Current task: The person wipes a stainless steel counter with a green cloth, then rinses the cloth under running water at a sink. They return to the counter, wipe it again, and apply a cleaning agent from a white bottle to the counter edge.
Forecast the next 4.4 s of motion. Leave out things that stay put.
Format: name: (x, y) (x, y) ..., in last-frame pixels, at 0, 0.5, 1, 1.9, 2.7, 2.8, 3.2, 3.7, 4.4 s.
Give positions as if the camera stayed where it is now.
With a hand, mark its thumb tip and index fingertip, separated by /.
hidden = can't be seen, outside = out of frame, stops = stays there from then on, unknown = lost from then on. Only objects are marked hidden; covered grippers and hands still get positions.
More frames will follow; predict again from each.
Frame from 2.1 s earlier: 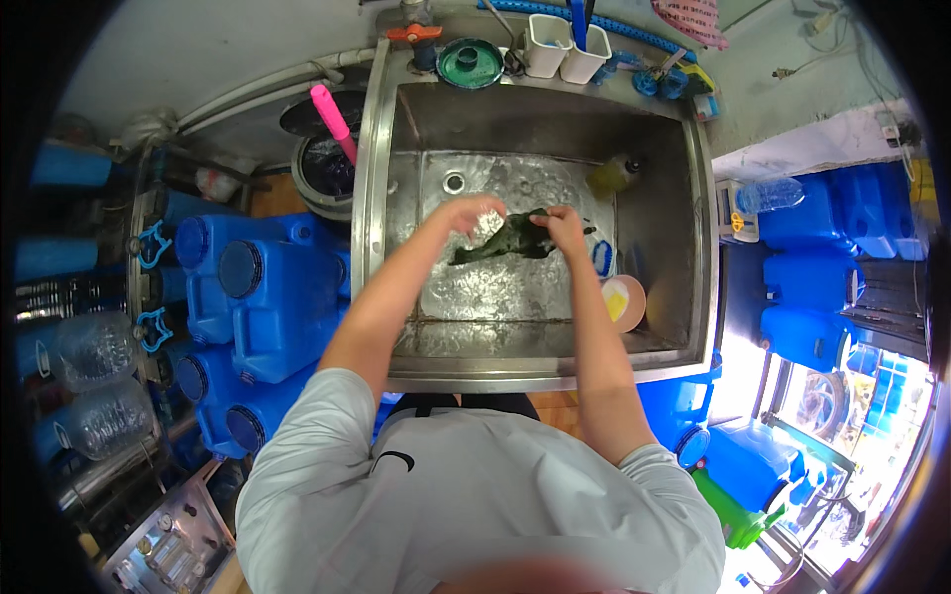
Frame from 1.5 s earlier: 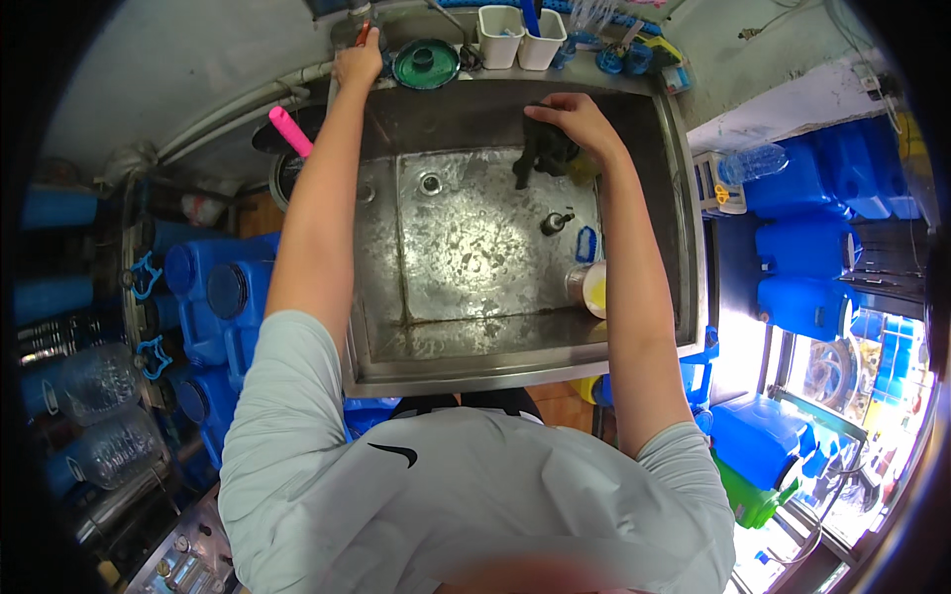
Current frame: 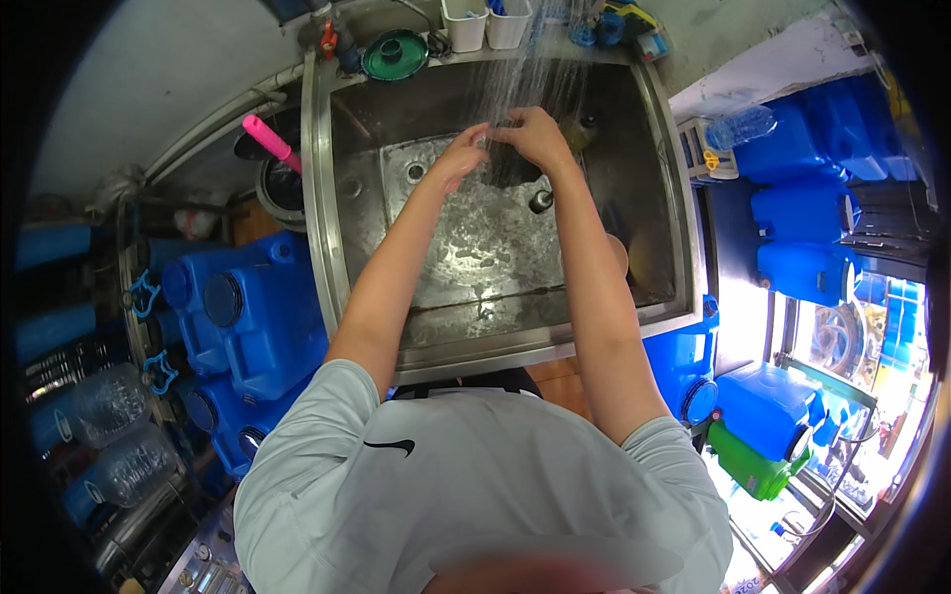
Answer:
green cloth: (510, 160) (538, 150) (497, 142) (520, 135) (518, 143) (521, 148) (512, 124) (508, 156) (506, 134)
left hand: (487, 156)/(482, 131) (519, 156)/(519, 138) (470, 107)/(485, 107) (558, 83)/(548, 87) (518, 87)/(514, 93) (541, 107)/(523, 103) (535, 85)/(542, 65) (508, 117)/(522, 94) (491, 78)/(512, 86)
right hand: (493, 134)/(514, 115) (548, 120)/(570, 139) (522, 127)/(501, 120) (493, 138)/(498, 123) (528, 145)/(533, 141) (527, 159)/(540, 154) (508, 176)/(506, 158) (503, 126)/(494, 113) (505, 96)/(511, 88)

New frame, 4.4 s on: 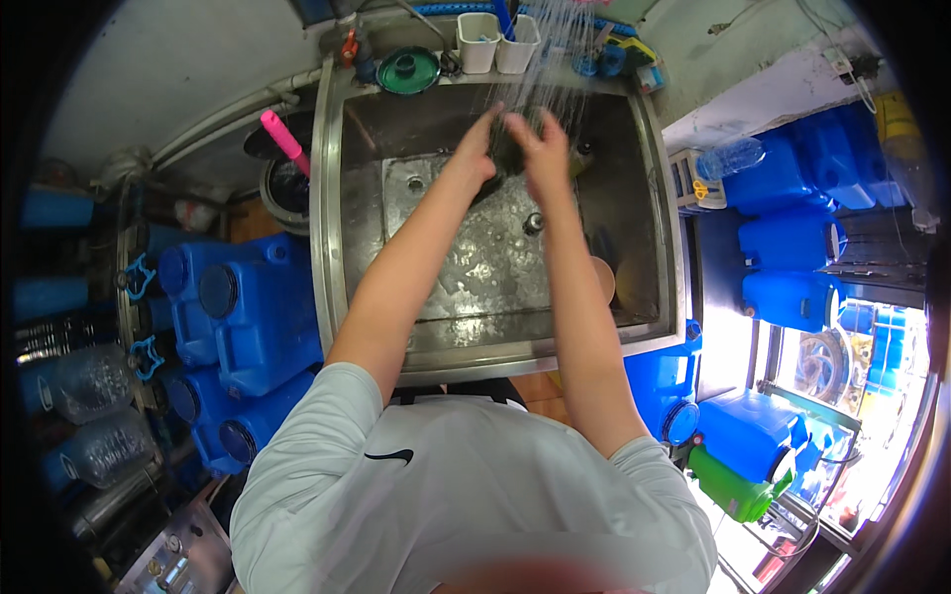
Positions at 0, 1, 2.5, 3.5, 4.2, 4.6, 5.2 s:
green cloth: (507, 153) (542, 155) (518, 151) (539, 190) (489, 164) (572, 142) (494, 138)
left hand: (497, 99)/(516, 108) (522, 139)/(518, 116) (536, 117)/(514, 125) (520, 152)/(517, 125) (515, 122)/(519, 57) (526, 171)/(523, 149) (474, 101)/(486, 115)
right hand: (510, 117)/(515, 110) (552, 143)/(576, 149) (489, 157)/(509, 150) (509, 145)/(528, 125) (517, 115)/(530, 101) (625, 115)/(620, 108) (529, 137)/(507, 130)

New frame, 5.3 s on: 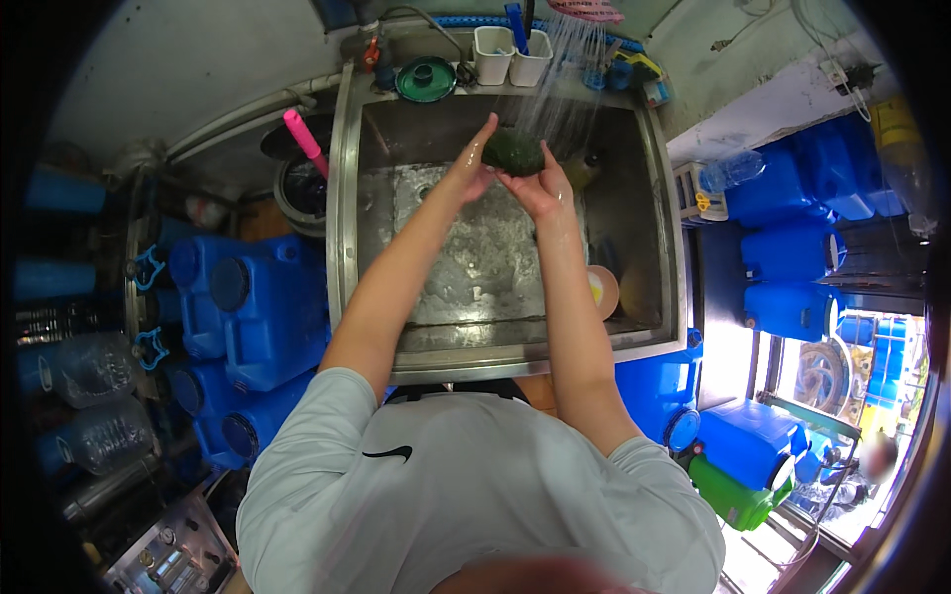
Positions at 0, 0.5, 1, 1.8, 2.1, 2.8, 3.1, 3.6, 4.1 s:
green cloth: (514, 151) (536, 159) (515, 133) (544, 150) (541, 174) (521, 174) (536, 178) (524, 194) (550, 177)
left hand: (489, 113)/(516, 134) (558, 155)/(555, 146) (560, 98)/(562, 115) (542, 122)/(545, 133) (551, 121)/(552, 124) (526, 136)/(517, 138) (511, 90)/(529, 98) (539, 126)/(549, 134) (541, 198)/(547, 166)
right hand: (541, 142)/(516, 135) (562, 139)/(549, 130) (507, 167)/(508, 170) (571, 156)/(569, 142) (572, 176)/(563, 172) (542, 102)/(535, 99) (553, 197)/(561, 171) (547, 128)/(553, 137) (554, 113)/(551, 118)

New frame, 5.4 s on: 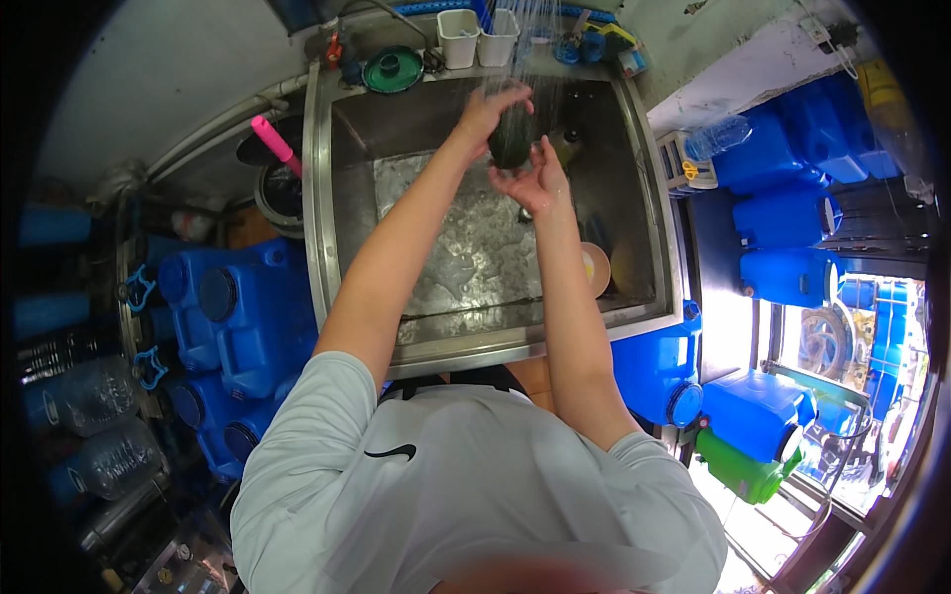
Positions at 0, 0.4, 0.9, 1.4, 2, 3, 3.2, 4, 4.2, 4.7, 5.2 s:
green cloth: (511, 137) (494, 118) (487, 107) (488, 129) (488, 151) (504, 146) (495, 154) (512, 138) (560, 127) (516, 156) (503, 147)
left hand: (525, 91)/(523, 97) (443, 71)/(465, 84) (535, 84)/(532, 105) (525, 145)/(521, 143) (457, 140)/(474, 136) (488, 60)/(492, 57) (468, 92)/(474, 89) (512, 175)/(526, 140) (516, 168)/(515, 145) (506, 165)/(527, 144) (328, 43)/(341, 54)
right hand: (534, 139)/(521, 134) (518, 99)/(523, 87) (476, 143)/(471, 142) (462, 163)/(457, 159) (521, 126)/(525, 116) (527, 104)/(517, 115) (514, 100)/(532, 97) (534, 79)/(535, 68) (595, 101)/(598, 89) (519, 143)/(502, 139) (526, 152)/(516, 136)

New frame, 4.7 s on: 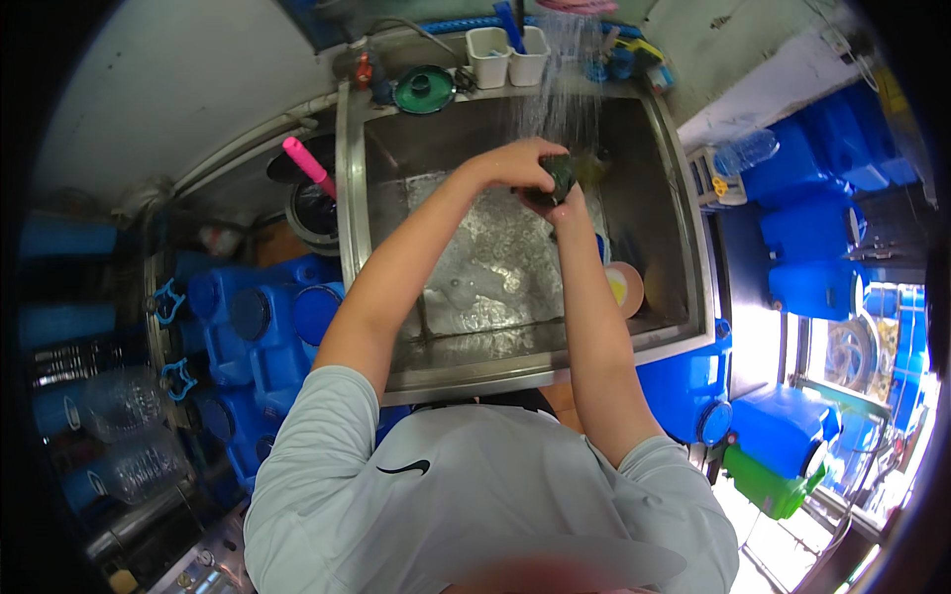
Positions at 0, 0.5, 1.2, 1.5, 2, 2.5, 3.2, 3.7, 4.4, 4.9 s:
green cloth: (551, 178) (538, 169) (514, 179) (521, 221) hidden hidden (580, 347) (610, 533) outside outside
left hand: (544, 189)/(563, 167) (356, 62)/(370, 73) (476, 145)/(516, 147) (546, 227)/(533, 221) (501, 164)/(482, 188) (492, 286)/(490, 286) (588, 255)/(605, 259) (622, 462)/(648, 446) outside outside/(678, 593)
right hand: (553, 165)/(537, 160) (560, 174)/(551, 158) (547, 179)/(530, 167) (544, 196)/(528, 191) (452, 256)/(449, 254) (418, 300)/(419, 295) (577, 369)/(590, 351) (622, 548)/(622, 546) outside outside

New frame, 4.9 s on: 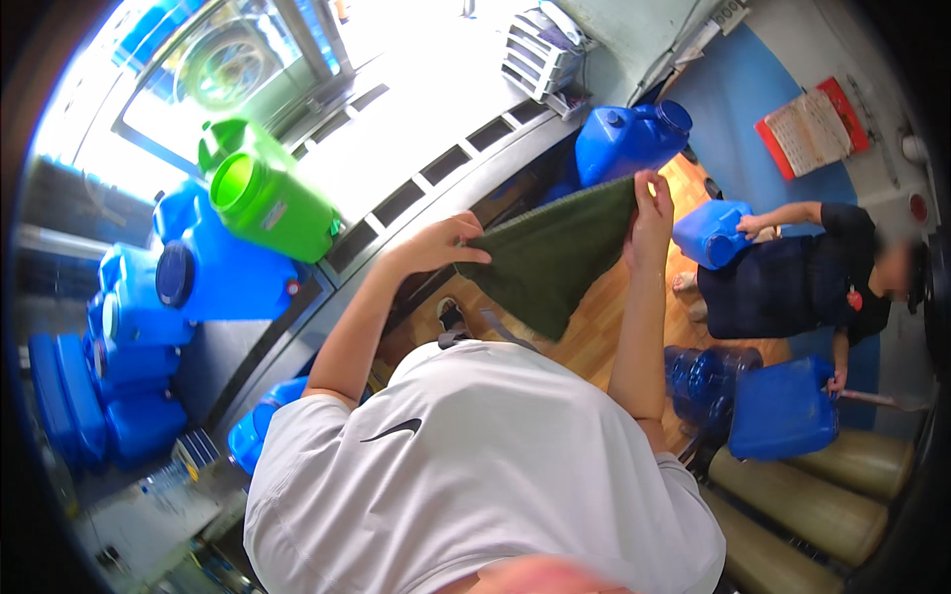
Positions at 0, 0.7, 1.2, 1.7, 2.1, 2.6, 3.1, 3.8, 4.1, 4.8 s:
green cloth: (553, 255) (481, 178) (490, 162) (463, 179) (399, 90) (411, 135) (408, 139) (438, 130) (446, 134) (444, 143)
metal-framed sliding window panel: (409, 22) (409, 22) (409, 22) (409, 22) (409, 22) (409, 22) (409, 22) (409, 22) (377, 9) outside
left hand: (492, 261)/(487, 242) (430, 143)/(446, 144) (426, 178)/(414, 181) (396, 187)/(397, 171) (360, 138)/(361, 128) (368, 161)/(350, 153) (411, 148)/(391, 136) (402, 137)/(383, 130) (448, 151)/(437, 138) (440, 159)/(433, 149)
right hand: (633, 176)/(631, 176) (528, 147)/(513, 155) (549, 169)/(545, 168) (498, 134)/(489, 125) (467, 86)/(459, 82) (440, 106)/(435, 96) (424, 154)/(408, 139) (444, 150)/(419, 150) (340, 38)/(324, 37) outside

